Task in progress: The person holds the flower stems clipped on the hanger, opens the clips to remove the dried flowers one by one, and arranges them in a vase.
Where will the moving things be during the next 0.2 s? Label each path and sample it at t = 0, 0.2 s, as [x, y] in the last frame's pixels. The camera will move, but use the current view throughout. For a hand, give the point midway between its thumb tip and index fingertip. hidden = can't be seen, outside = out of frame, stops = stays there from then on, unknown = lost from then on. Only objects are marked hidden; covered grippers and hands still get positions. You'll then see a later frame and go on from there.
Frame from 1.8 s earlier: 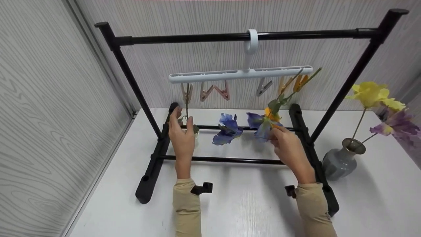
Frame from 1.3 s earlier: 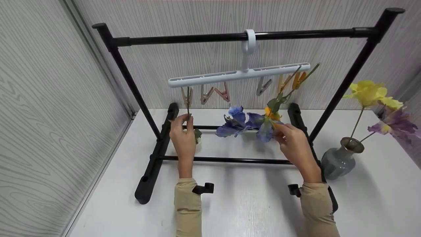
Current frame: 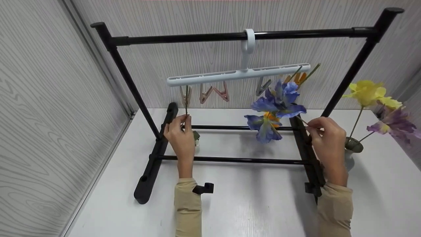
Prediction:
blue iris flower: [280, 102] [289, 98]

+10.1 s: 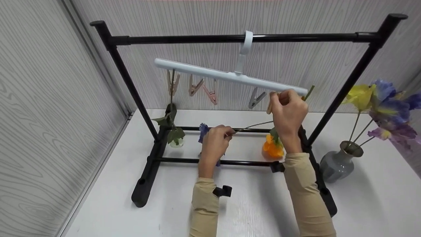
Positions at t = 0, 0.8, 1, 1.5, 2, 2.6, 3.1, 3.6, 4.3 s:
blue iris flower: [207, 136] [193, 130] [195, 127] [209, 115] [217, 109] [220, 103] [216, 107] [217, 107] [233, 95]
left hand: [231, 131] [220, 127] [221, 126] [227, 128] [231, 124] [228, 116] [225, 117] [226, 117] [212, 115]
right hand: [274, 92] [265, 97] [251, 119] [239, 140] [239, 142] [242, 137] [239, 142] [240, 148] [257, 139]

